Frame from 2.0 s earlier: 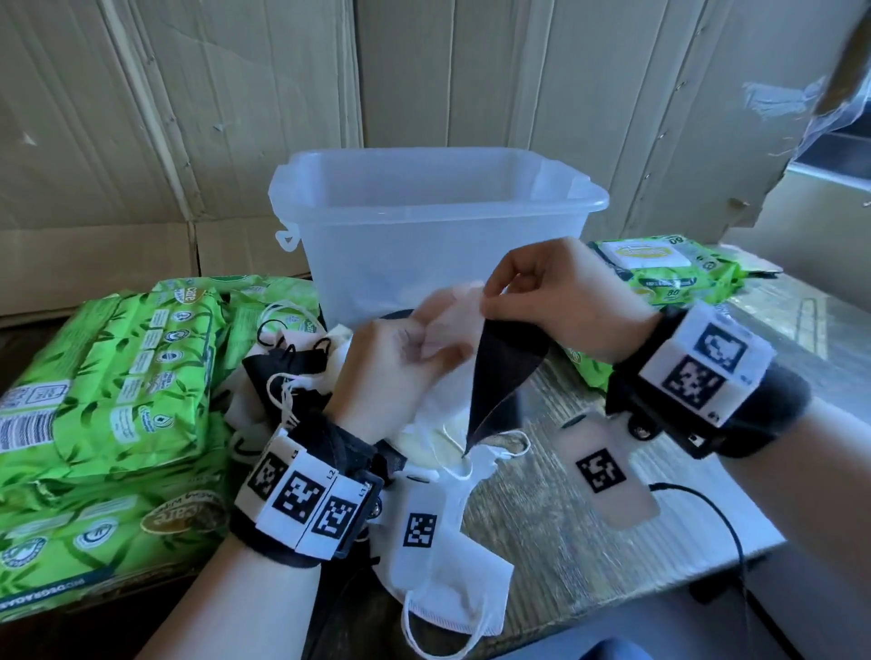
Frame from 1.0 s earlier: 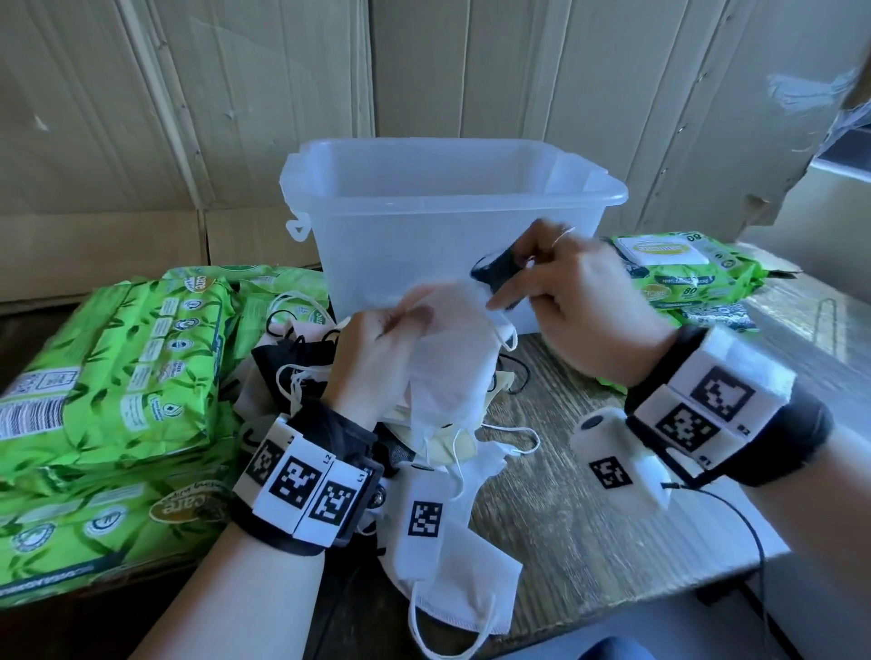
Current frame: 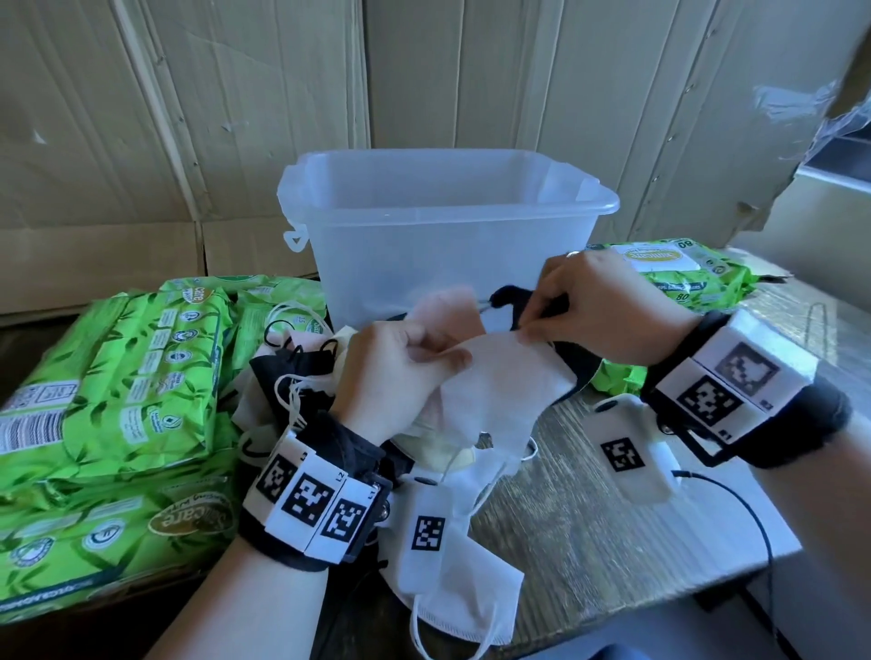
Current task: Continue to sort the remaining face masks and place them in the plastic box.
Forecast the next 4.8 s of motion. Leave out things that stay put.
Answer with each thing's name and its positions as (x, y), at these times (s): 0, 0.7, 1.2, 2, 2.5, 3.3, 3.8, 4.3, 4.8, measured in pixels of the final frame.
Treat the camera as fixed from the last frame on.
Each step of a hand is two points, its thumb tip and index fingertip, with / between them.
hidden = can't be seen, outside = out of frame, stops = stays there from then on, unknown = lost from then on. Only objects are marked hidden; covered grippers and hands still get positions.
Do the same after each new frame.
stack of folded face masks: (438, 324) (408, 291) (405, 277) (419, 274) (409, 286) (458, 341) (457, 330) (470, 331) (463, 343)
black face mask: (544, 327) (498, 310) (491, 304) (485, 331) (501, 301) (462, 341) (461, 330) (475, 330) (466, 343)
white face mask: (501, 384) (468, 297) (445, 274) (479, 274) hidden hidden hidden hidden hidden
left hand: (482, 354)/(456, 365) (425, 313)/(444, 293) (457, 316)/(452, 290) (452, 328)/(458, 300) (437, 304)/(436, 300) (454, 311)/(440, 352) (445, 306)/(439, 339) (474, 324)/(472, 335) (462, 351)/(434, 232)
right hand: (523, 328)/(519, 321) (535, 311)/(527, 301) (496, 282)/(487, 267) (481, 301)/(495, 278) (520, 281)/(514, 255) (464, 324)/(454, 310) (498, 286)/(489, 283) (489, 305)/(485, 270) (458, 313)/(465, 301)

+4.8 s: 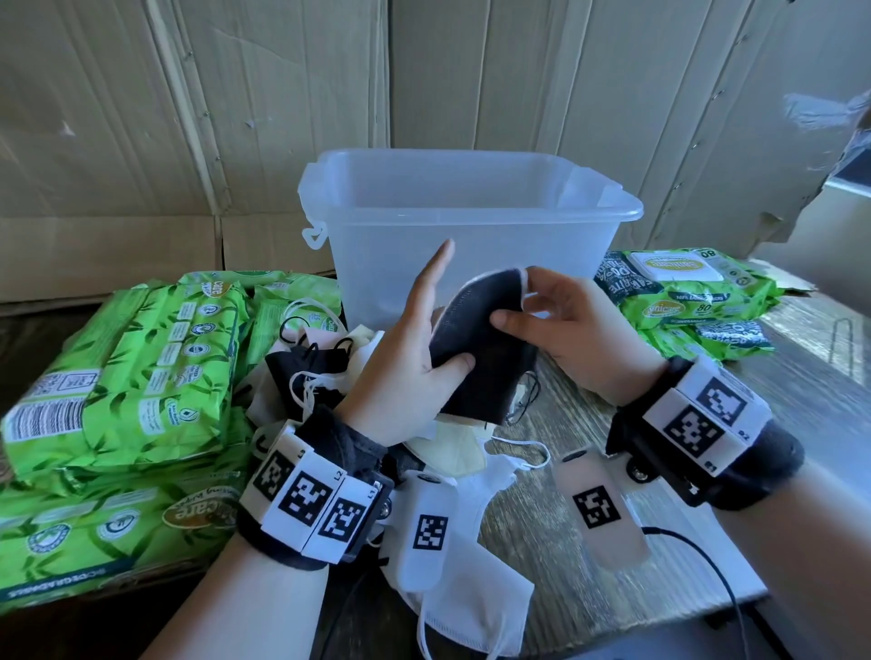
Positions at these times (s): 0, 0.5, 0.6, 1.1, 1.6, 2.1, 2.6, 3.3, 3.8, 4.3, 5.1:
stack of folded face masks: (480, 347) (478, 297) (479, 295) (453, 301) (368, 273) (365, 263) (453, 303) (461, 307) (444, 324) (435, 306) (428, 304)
black face mask: (483, 347) (478, 297) (479, 295) (453, 301) (368, 273) (365, 263) (453, 303) (461, 299) hidden hidden hidden
beige face mask with black loops: hidden hidden hidden (454, 426) (434, 437) (553, 339) (546, 373) (545, 368) (437, 270) (446, 273) (411, 240)
white face mask: hidden hidden hidden hidden hidden hidden hidden hidden (471, 352) (475, 368) (479, 298)
black face mask: hidden hidden hidden hidden hidden (511, 324) (508, 337) (492, 352) hidden hidden hidden
left hand: (479, 355)/(456, 234) (450, 301)/(381, 256) (434, 302)/(371, 241) (442, 329)/(467, 295) (374, 282)/(375, 248) (363, 286)/(371, 251) (493, 333)/(488, 322) (477, 331)/(497, 320) (491, 311)/(436, 362) (441, 299)/(446, 328) (447, 314)/(452, 322)
right hand: (477, 317)/(484, 304) (483, 310)/(499, 255) (491, 311)/(502, 246) (499, 298)/(500, 258) (425, 485)/(390, 381) (542, 298)/(559, 312) (518, 292)/(563, 311) (492, 310)/(520, 316) (471, 333)/(452, 271) (478, 333)/(504, 317) (517, 265)/(498, 236)

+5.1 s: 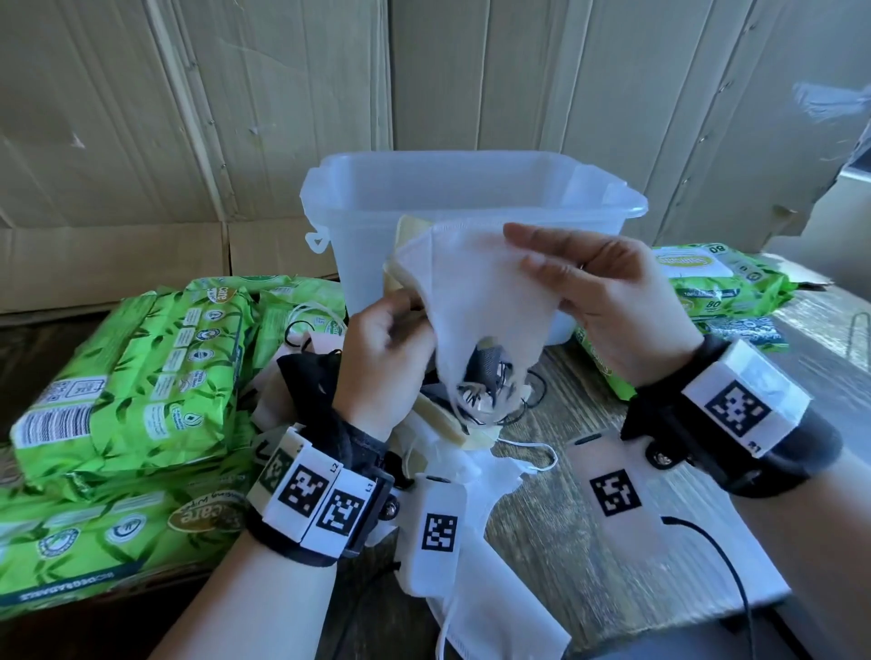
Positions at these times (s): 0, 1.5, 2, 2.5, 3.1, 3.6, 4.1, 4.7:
stack of folded face masks: (429, 306) (446, 306) (457, 283) (451, 285) (415, 291) (446, 311) (455, 312) (439, 287)
beige face mask with black loops: (408, 242) (442, 244) (458, 285) (449, 311) (565, 258) (470, 326) (494, 338) (507, 320)
white face mask: (479, 299) (491, 303) (488, 331) (484, 335) (593, 283) (427, 300) (437, 328) (439, 280)
left hand: (448, 316)/(453, 323) (477, 294)/(473, 338) (475, 334)/(429, 281) (466, 333)/(476, 317) (419, 296)/(427, 266) (459, 317)/(471, 307) (445, 306)/(457, 326) (442, 302)/(469, 298)
right hand: (517, 265)/(497, 236) (479, 275)/(492, 249) (475, 304)/(495, 296) (484, 323)/(478, 315) (591, 271)/(611, 241) (477, 305)/(471, 263) (475, 325)/(493, 262) (505, 277)/(527, 262)

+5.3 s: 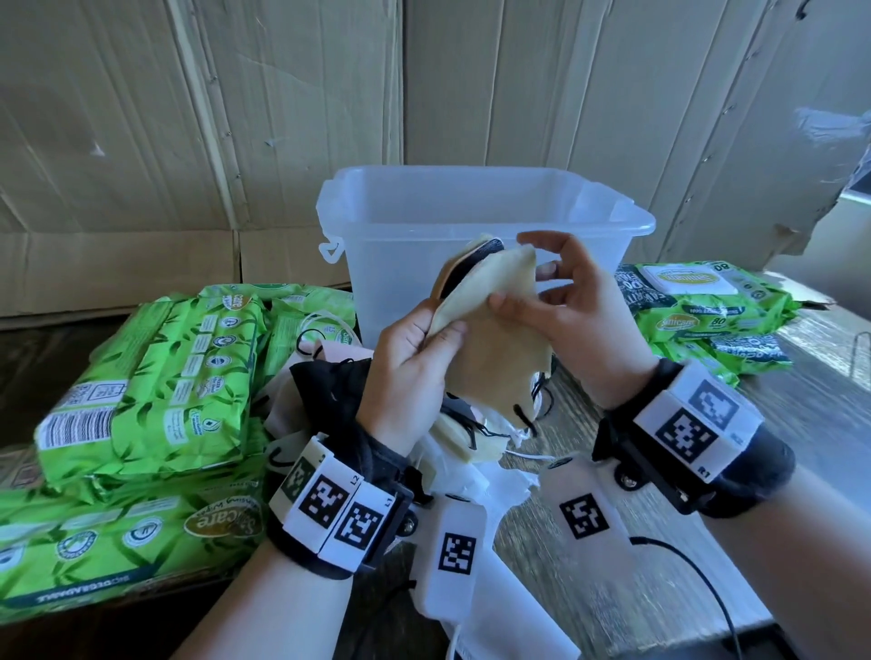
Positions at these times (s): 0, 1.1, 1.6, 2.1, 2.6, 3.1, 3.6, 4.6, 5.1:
stack of folded face masks: (476, 316) (458, 328) (476, 321) (472, 309) (472, 308) (484, 301) (464, 293) (473, 342) (496, 350)
beige face mask with black loops: (493, 333) hidden hidden hidden hidden hidden (527, 318) hidden hidden
white face mask: hidden (481, 358) (492, 376) (504, 365) (513, 355) (528, 362) (499, 353) hidden hidden
black face mask: hidden hidden hidden hidden hidden hidden (520, 303) (480, 349) (503, 358)
left hand: (467, 318)/(487, 308) (436, 290)/(469, 301) (478, 338)/(496, 322) (494, 355)/(489, 311) (459, 292)/(491, 309) (504, 372)/(503, 315) (469, 350)/(476, 316) (479, 328)/(474, 345) (478, 328)/(485, 335)
right hand: (480, 298)/(514, 231) (481, 300)/(465, 321) (496, 345)/(497, 313) (506, 350)/(524, 315) (533, 317)/(539, 314) (534, 323)/(548, 322) (527, 342)/(537, 329) (508, 394)/(462, 354) (523, 322)/(549, 325)

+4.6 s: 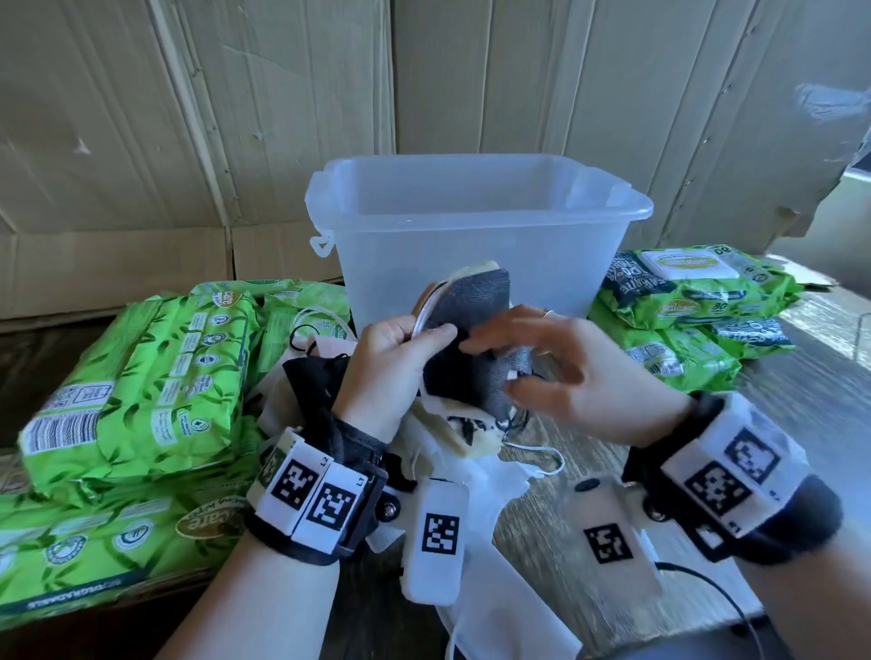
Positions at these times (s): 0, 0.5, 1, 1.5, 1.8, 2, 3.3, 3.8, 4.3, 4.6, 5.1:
stack of folded face masks: (467, 333) (490, 341) (490, 344) (476, 348) (474, 353) (502, 358) (501, 342) (500, 338) (491, 308) (479, 313) (376, 278)
beige face mask with black loops: hidden hidden (504, 283) (476, 413) hidden hidden hidden hidden hidden hidden hidden
black face mask: (474, 340) (497, 349) (499, 367) (518, 342) (513, 363) (512, 366) (501, 345) (500, 344) (491, 308) (479, 313) (376, 278)
left hand: (472, 319)/(468, 336) (471, 320)/(480, 327) (475, 338)/(495, 298) (443, 291)/(495, 301) (452, 296)/(496, 309) (507, 354)/(507, 312) (486, 327)/(498, 301) (468, 328)/(450, 251) (457, 311)/(386, 269) (458, 333)/(447, 259) (379, 291)/(382, 259)
right hand: (503, 386)/(455, 346) (518, 312)/(544, 314) (518, 313)/(534, 312) (542, 294)/(547, 271) (520, 325)/(526, 280) (518, 318)/(521, 269) (511, 330)/(527, 272) (497, 330)/(485, 298) (501, 309)/(503, 260) (500, 310)/(508, 262) (496, 340)/(461, 330)

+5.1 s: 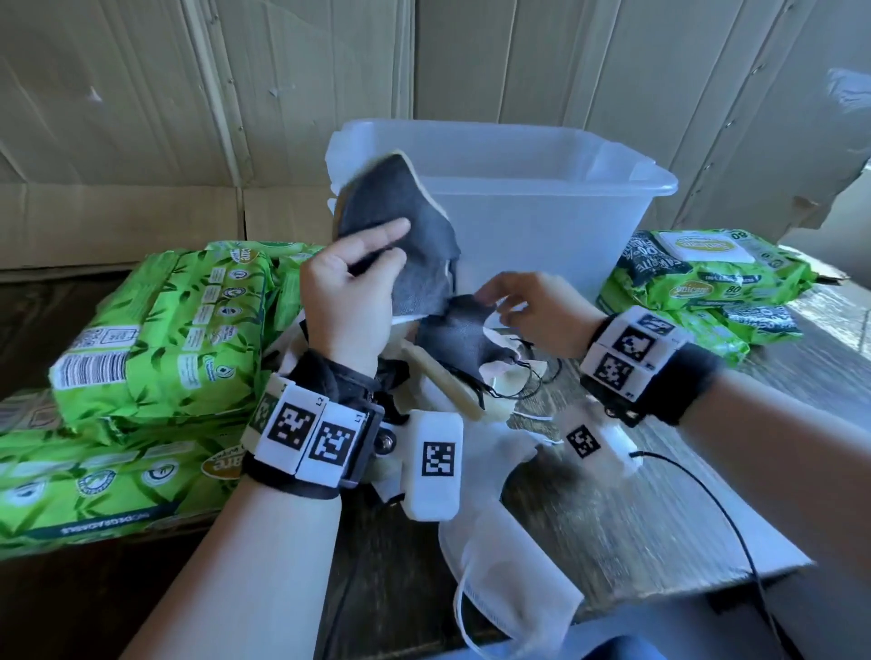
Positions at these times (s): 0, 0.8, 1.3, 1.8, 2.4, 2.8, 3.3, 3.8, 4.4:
stack of folded face masks: (399, 238) (391, 237) (416, 251) (432, 262) (434, 276) (429, 268) (426, 264) (412, 253) (439, 256)
black face mask: (399, 238) (391, 237) (416, 251) hidden hidden hidden hidden hidden hidden
black face mask: (460, 337) (464, 356) (597, 244) (546, 258) (532, 273) (529, 280) (550, 252) (530, 307) (542, 318)
pink face mask: hidden hidden (618, 306) (592, 312) (571, 331) (555, 334) (512, 310) (481, 239) (502, 256)
white face mask: hidden hidden (544, 241) (471, 277) (457, 249) (454, 226) (451, 218) (431, 197) (474, 207)
cream face mask: (449, 384) (449, 384) (535, 373) (550, 408) stops
left hand: (400, 252)/(407, 218) (389, 250)/(394, 212) (421, 259)/(427, 229) (455, 220)/(471, 233) (499, 287)/(485, 288) (465, 272)/(460, 268) (451, 278)/(471, 263) (459, 279)/(460, 247) (502, 303)/(490, 263)
right hand: (510, 311)/(475, 300) (468, 372)/(454, 345) (579, 253)/(590, 251) (519, 274)/(522, 256) (499, 275)/(520, 218) (530, 260)/(558, 247) (573, 214)/(588, 202) (531, 272)/(534, 247) (513, 283)/(521, 275)

